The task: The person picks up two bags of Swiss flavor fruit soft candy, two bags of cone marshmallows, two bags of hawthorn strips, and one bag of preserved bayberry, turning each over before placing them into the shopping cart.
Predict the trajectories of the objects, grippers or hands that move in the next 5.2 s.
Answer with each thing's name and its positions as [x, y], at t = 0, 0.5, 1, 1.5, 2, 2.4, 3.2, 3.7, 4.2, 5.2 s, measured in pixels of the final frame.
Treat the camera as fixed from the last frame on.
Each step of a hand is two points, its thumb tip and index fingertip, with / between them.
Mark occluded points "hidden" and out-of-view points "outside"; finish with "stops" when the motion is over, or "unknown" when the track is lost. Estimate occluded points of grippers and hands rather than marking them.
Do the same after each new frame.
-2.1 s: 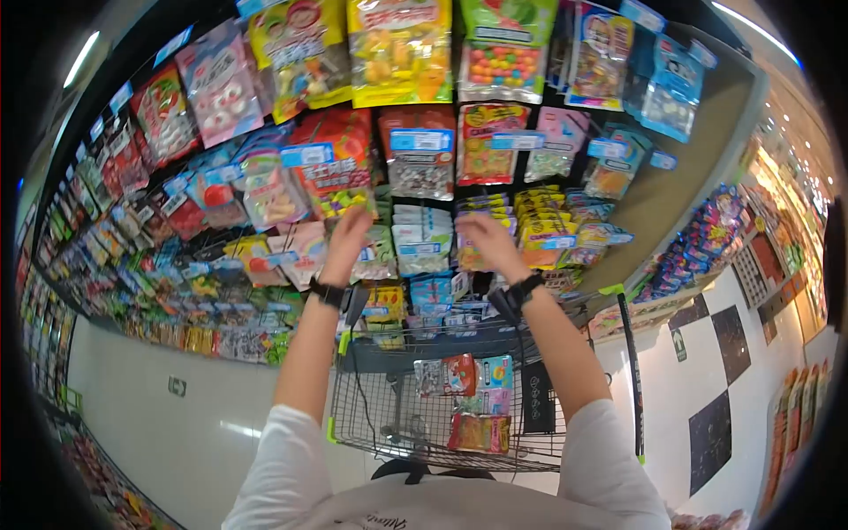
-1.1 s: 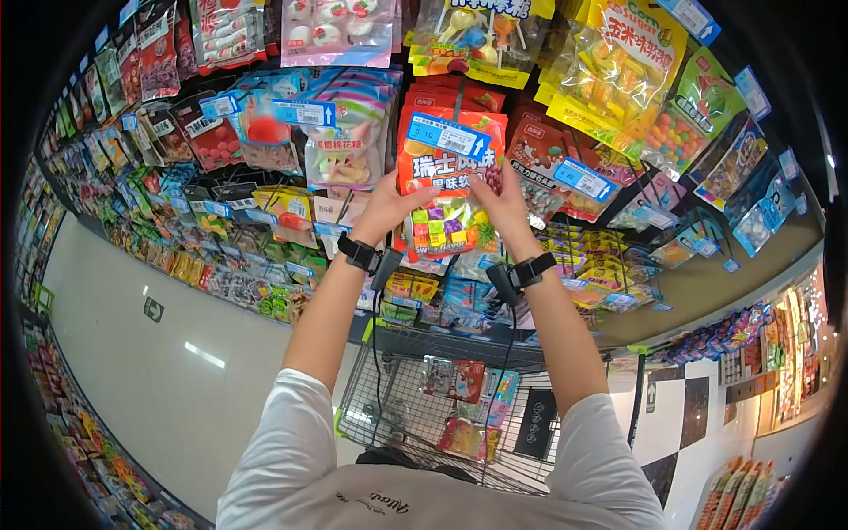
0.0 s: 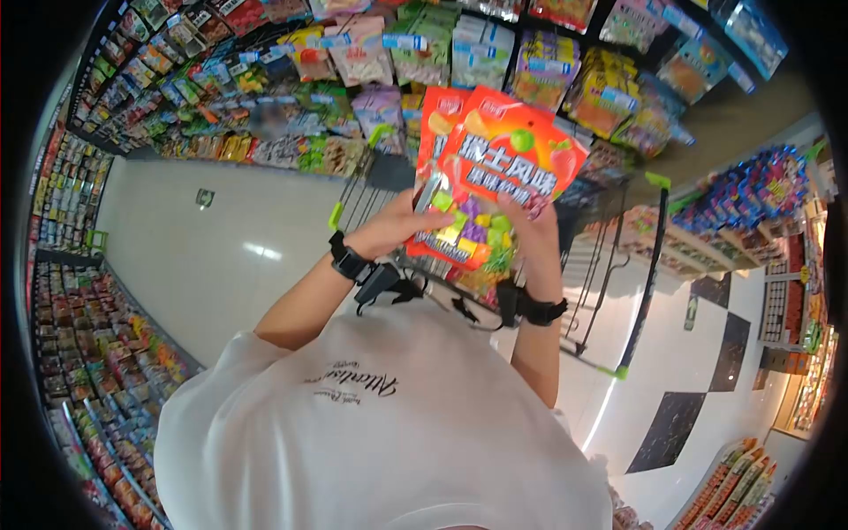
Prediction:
orange Swiss fruit candy bag: [504, 189] [487, 162] [434, 121] [459, 126] [440, 129] [420, 114] [434, 128] [423, 149] [426, 158] [409, 122]
orange Swiss fruit candy bag: [440, 159] [405, 138] [334, 104] [318, 105] [327, 106] [325, 90] [322, 84] [332, 104] [335, 109] [330, 89]
left hand: [452, 221]/[456, 190] [428, 208]/[430, 185] [313, 140]/[332, 135] [299, 144]/[308, 133] [304, 145]/[316, 133] [283, 144]/[325, 133] [288, 134]/[307, 121] [302, 132]/[321, 126] [310, 139]/[326, 133] [319, 156]/[337, 137]
right hand: [502, 196]/[508, 177] [488, 239]/[500, 209] [422, 173]/[434, 152] [439, 164]/[449, 147] [413, 164]/[429, 151] [383, 150]/[401, 141] [393, 161]/[411, 147] [413, 166]/[418, 159] [422, 172]/[424, 164] [385, 150]/[405, 143]

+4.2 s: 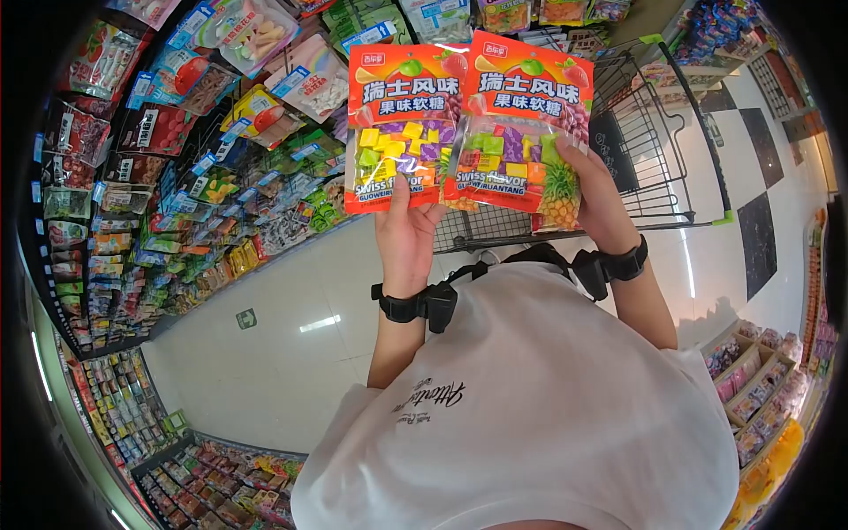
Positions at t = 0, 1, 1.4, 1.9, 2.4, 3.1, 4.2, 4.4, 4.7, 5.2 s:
orange Swiss fruit candy bag: [522, 129] [494, 97] [539, 150] [512, 103] [476, 120] [436, 67] [477, 106] [503, 105] [560, 94] [569, 108]
orange Swiss fruit candy bag: [401, 129] [388, 106] [565, 143] [557, 158] [526, 157] [516, 115] [592, 146] [604, 144] [641, 135] [697, 122]
left hand: [398, 179]/[405, 162] [439, 189]/[433, 157] [457, 191]/[463, 163] [492, 205]/[508, 165] [434, 172]/[437, 153] [451, 173]/[428, 139] [482, 187]/[483, 164] [507, 179]/[503, 161] [563, 151]/[551, 133] [568, 162]/[568, 142]
right hand: [564, 141]/[544, 134] [529, 138]/[528, 121] [571, 131]/[516, 109] [536, 187]/[531, 147] [517, 188]/[510, 165] [539, 152]/[530, 123] [631, 145]/[621, 134] [644, 134]/[629, 127] [678, 122]/[660, 115] [711, 122]/[705, 116]

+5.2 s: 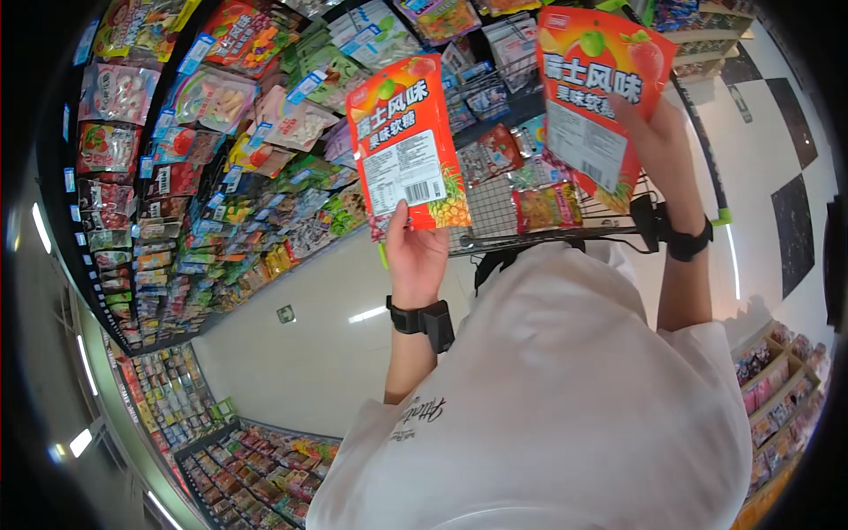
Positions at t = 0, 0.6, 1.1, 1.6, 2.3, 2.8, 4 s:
orange Swiss fruit candy bag: [404, 146] [413, 130] [424, 140] [414, 160] [405, 162] [411, 148] [498, 214]
orange Swiss fruit candy bag: [596, 106] [586, 127] [558, 149] [551, 151] [580, 130] [540, 135] [538, 114]
left hand: [400, 205]/[412, 180] [437, 221]/[414, 182] [415, 201]/[418, 179] [398, 210]/[409, 191] [406, 217]/[406, 200] [430, 223]/[430, 195] [438, 247]/[469, 233]
right hand: [615, 101]/[616, 93] [649, 103]/[628, 86] [611, 107]/[588, 104] [604, 114]/[580, 110] [608, 124]/[596, 107] [612, 102]/[586, 86] [586, 157]/[547, 164]

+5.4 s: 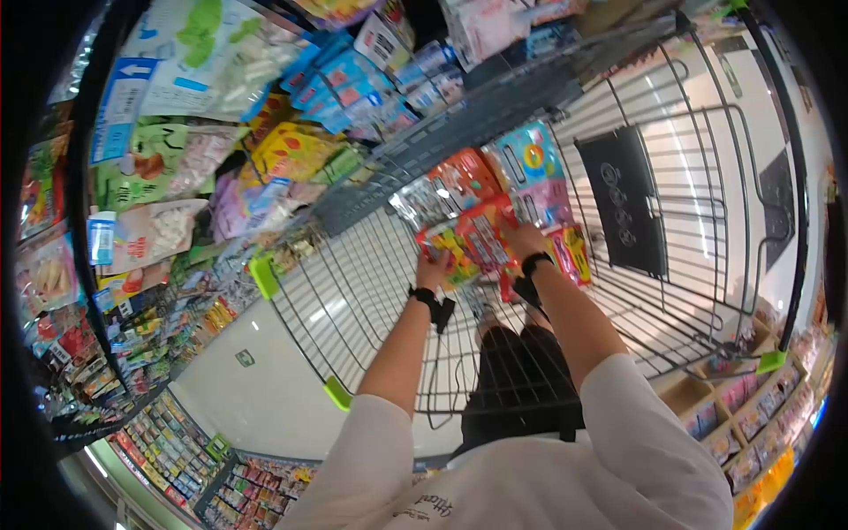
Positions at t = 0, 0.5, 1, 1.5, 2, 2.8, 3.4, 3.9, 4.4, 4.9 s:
rainbow cone marshmallow bag: [38, 282] [38, 282] [38, 282] [38, 282] [38, 282] [39, 281] [46, 332] [150, 412] [260, 520] [234, 502]
wire shopping cart with green corners: [517, 252] [517, 252] [505, 304] [504, 321] [446, 328] [411, 307] stops
left hand: [447, 249]/[432, 247] [350, 253]/[358, 234] [363, 415]/[362, 402] [369, 423]/[371, 414] [317, 426]/[321, 423] unknown
right hand: [497, 219]/[518, 234] [540, 217]/[547, 205] [524, 401]/[526, 381] [509, 423]/[519, 410] [445, 447]/[450, 431] unknown

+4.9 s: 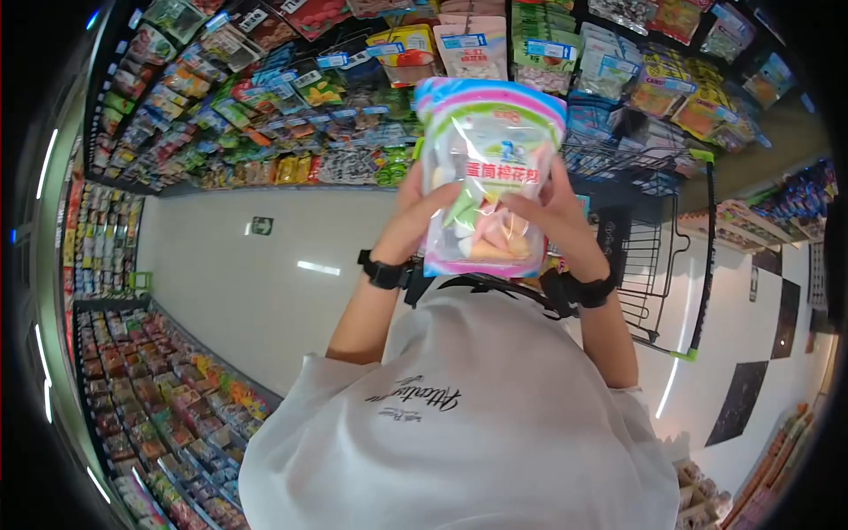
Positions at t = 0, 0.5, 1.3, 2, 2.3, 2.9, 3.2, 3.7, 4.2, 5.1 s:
rainbow cone marshmallow bag: [488, 179] [494, 148] [497, 158] [494, 172] [482, 163] [487, 172] [577, 163] [526, 180] [541, 206] [508, 197]
rainbow cone marshmallow bag: [424, 106] [360, 145] [394, 155] [403, 164] [396, 155] [410, 164] [459, 178] [418, 168] [416, 173] [426, 167]
left hand: [460, 189]/[456, 155] [352, 172]/[350, 149] [370, 160]/[388, 151] [381, 164]/[404, 157] [375, 161]/[403, 156] [389, 185]/[406, 157] [423, 216]/[418, 149] [410, 194]/[404, 168] [396, 197]/[386, 160] [391, 172]/[404, 164]
right hand: [509, 197]/[530, 151] [480, 166]/[509, 125] [498, 173]/[552, 125] [523, 171]/[520, 140] [497, 176]/[508, 131] [442, 211]/[462, 155] [461, 232]/[471, 184] [457, 216]/[483, 168] [456, 245]/[474, 207] [495, 174]/[486, 166]

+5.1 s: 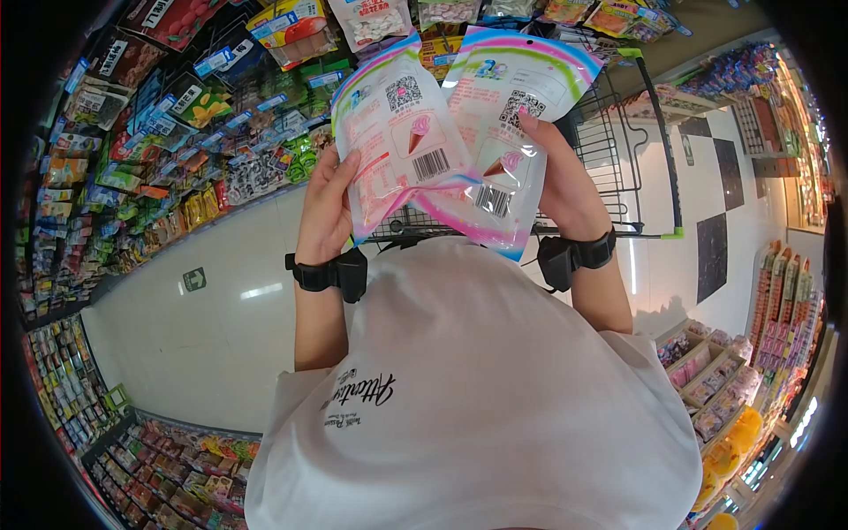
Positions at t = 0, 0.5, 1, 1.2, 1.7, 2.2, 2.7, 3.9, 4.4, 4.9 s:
rainbow cone marshmallow bag: [501, 139] [512, 123] [529, 120] [537, 116] [540, 105] [527, 103] [524, 103] [496, 116] [429, 131] [458, 189]
rainbow cone marshmallow bag: [395, 132] [365, 116] [309, 111] [300, 110] [337, 96] [343, 96] [331, 100] [345, 120] [385, 113] [434, 108]
left hand: [355, 154]/[362, 139] [325, 143]/[319, 117] [288, 151]/[262, 121] [292, 151]/[265, 121] [313, 161]/[291, 128] [310, 149]/[294, 117] [306, 148]/[296, 123] [326, 149]/[323, 128] [366, 157]/[378, 136] [391, 177]/[357, 139]
right hand: [526, 117]/[492, 110] [552, 107]/[520, 101] [588, 115]/[562, 102] [595, 114]/[567, 104] [586, 147]/[557, 111] [572, 144]/[542, 108] [544, 128]/[530, 98] [544, 115]/[512, 103] [466, 126]/[457, 111] [460, 165]/[514, 75]

